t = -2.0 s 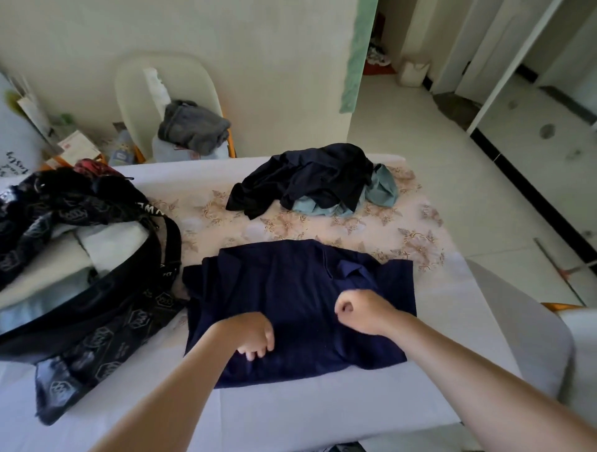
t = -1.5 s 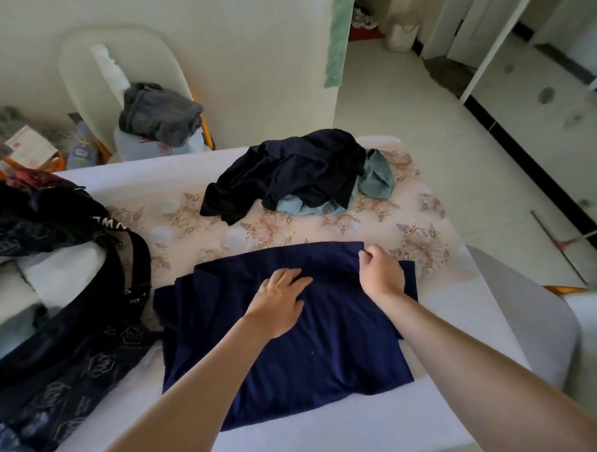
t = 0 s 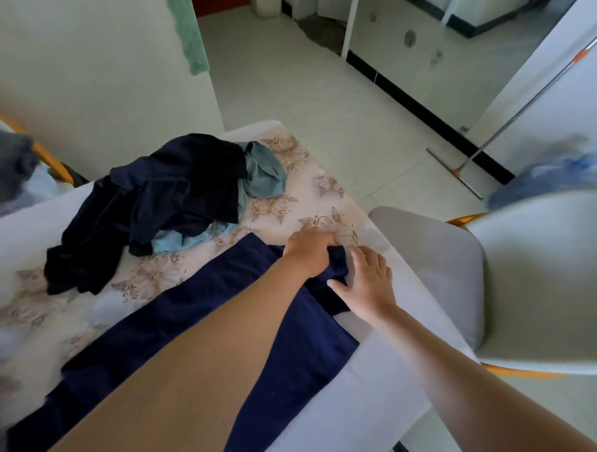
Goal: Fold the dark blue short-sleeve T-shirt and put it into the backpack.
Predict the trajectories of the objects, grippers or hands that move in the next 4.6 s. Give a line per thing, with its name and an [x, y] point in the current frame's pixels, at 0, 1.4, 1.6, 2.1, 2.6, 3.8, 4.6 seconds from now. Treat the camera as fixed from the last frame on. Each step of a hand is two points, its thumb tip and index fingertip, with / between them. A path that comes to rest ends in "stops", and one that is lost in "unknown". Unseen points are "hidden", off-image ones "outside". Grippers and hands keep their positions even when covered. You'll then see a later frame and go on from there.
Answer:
dark blue T-shirt: [252, 340] [231, 360] [219, 368] [206, 381] [206, 387] [173, 432] [198, 402]
left hand: [320, 246]/[334, 238] [255, 264]/[274, 244] [277, 292]/[281, 261] [230, 338]/[226, 304] outside outside outside
right hand: [330, 281]/[348, 249] [312, 287]/[331, 298] [327, 286]/[338, 299] [280, 323]/[275, 293] outside/[90, 426] [71, 399]/[58, 438] [97, 387]/[86, 398]

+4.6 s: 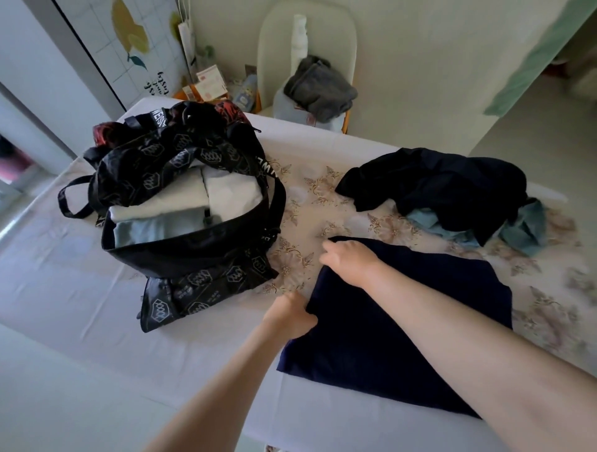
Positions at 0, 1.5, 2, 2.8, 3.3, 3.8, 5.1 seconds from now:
dark blue T-shirt: [396, 326] [436, 312] [400, 295] [403, 329] [396, 325] [393, 332] [382, 345]
left hand: [309, 319]/[302, 322] [355, 264]/[379, 245] [319, 319]/[327, 295] [374, 318]/[349, 312] [396, 267]/[400, 253] [388, 251]/[393, 249] [354, 327]/[360, 294]
right hand: [343, 260]/[336, 261] [381, 338]/[397, 304] [415, 369]/[398, 332] [435, 354]/[427, 327] [449, 289]/[442, 273] [451, 280]/[447, 270] [392, 370]/[396, 327]

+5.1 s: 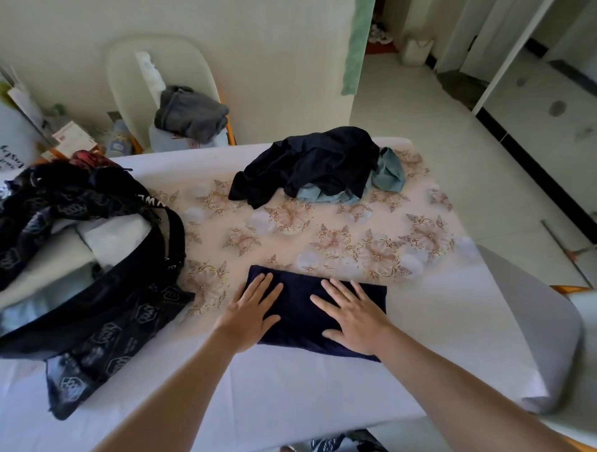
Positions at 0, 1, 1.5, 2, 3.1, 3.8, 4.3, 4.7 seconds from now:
dark blue T-shirt: [308, 312] [293, 292] [291, 290] [290, 275] [292, 257] [301, 270] [294, 270] [297, 285]
left hand: [278, 308]/[276, 278] [275, 309]/[284, 281] [300, 364]/[292, 316] [274, 293]/[269, 287] [282, 293]/[283, 268] [292, 264]/[292, 248] [285, 260]/[266, 253] [288, 292]/[294, 274]
right hand: [323, 328]/[315, 292] [314, 339]/[306, 304] [337, 341]/[311, 325] [319, 289]/[328, 298] [315, 287]/[306, 258] [320, 262]/[309, 235] [303, 275]/[303, 255] [305, 302]/[299, 246]

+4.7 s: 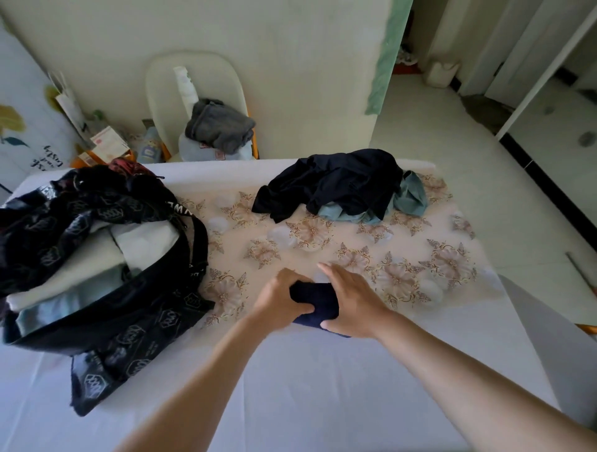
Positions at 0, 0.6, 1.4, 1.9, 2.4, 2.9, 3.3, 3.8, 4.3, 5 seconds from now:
dark blue T-shirt: [317, 304] [307, 332] [178, 283] [132, 225] [101, 242] [58, 282] [35, 291] [40, 272] [42, 275] [30, 284]
black patterned backpack: [101, 275] [101, 275] [101, 275] [103, 277] [121, 279] [125, 274] [132, 271] [129, 268] [142, 267] [149, 267]
left hand: [307, 310]/[314, 292] [294, 351]/[301, 323] [160, 291]/[140, 259] [120, 301]/[126, 295] [35, 273]/[30, 238] outside outside/[2, 214] outside outside/[3, 184] outside/[3, 201]
right hand: [324, 321]/[320, 264] [319, 348]/[313, 313] [185, 279]/[170, 261] [119, 225]/[123, 204] [86, 237]/[86, 215] [26, 253]/[58, 251] outside/[8, 261] [3, 267]/[24, 231] [35, 280]/[7, 241] [4, 274]/[18, 254]

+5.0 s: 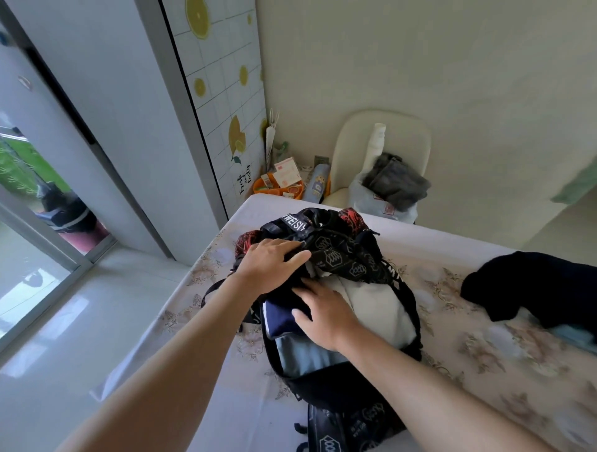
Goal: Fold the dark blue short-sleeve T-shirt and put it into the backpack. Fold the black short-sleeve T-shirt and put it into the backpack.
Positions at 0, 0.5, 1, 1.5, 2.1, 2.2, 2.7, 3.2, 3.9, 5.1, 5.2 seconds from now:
dark blue T-shirt: [282, 312] [289, 302] stops
black Superman T-shirt: [536, 289] [536, 289] [536, 289] [541, 294] outside outside [590, 396] outside outside [594, 423] [591, 425]
black patterned backpack: [334, 312] [296, 301] stops
left hand: [307, 251]/[301, 240] [519, 311]/[514, 300] outside outside outside outside outside outside outside [546, 369]/[553, 347] [561, 405]/[562, 395]
right hand: [293, 308]/[293, 287] [534, 345]/[521, 351] outside outside outside outside outside outside outside outside outside

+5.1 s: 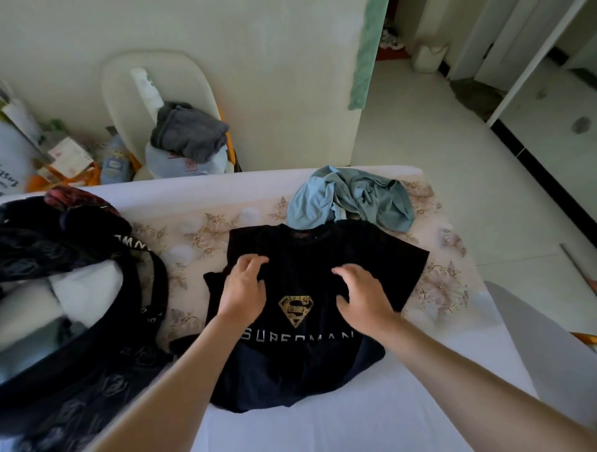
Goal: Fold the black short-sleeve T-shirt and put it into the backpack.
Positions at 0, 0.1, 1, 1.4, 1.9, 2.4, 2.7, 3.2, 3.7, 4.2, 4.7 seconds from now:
black Superman T-shirt: [298, 310] [295, 313] [295, 304] [298, 293] [290, 294] [296, 358] [303, 349] [306, 346] [307, 335] [304, 332] [305, 328]
left hand: [259, 282]/[265, 258] [264, 310]/[267, 300] [238, 323]/[234, 305] [264, 398]/[254, 326] [194, 340]/[212, 309] [220, 427]/[237, 429] [242, 419]/[253, 378] [229, 327]/[239, 318] [217, 310]/[223, 301] [200, 286]/[195, 287] [253, 298]/[238, 270]
right hand: [337, 297]/[333, 271] [323, 332]/[319, 312] [340, 328]/[328, 307] [293, 326]/[293, 304] [304, 306]/[306, 303] [360, 425]/[368, 437] [298, 434]/[297, 397] [287, 323]/[275, 324] [251, 291]/[241, 284] [238, 249]/[225, 236] [286, 283]/[300, 256]

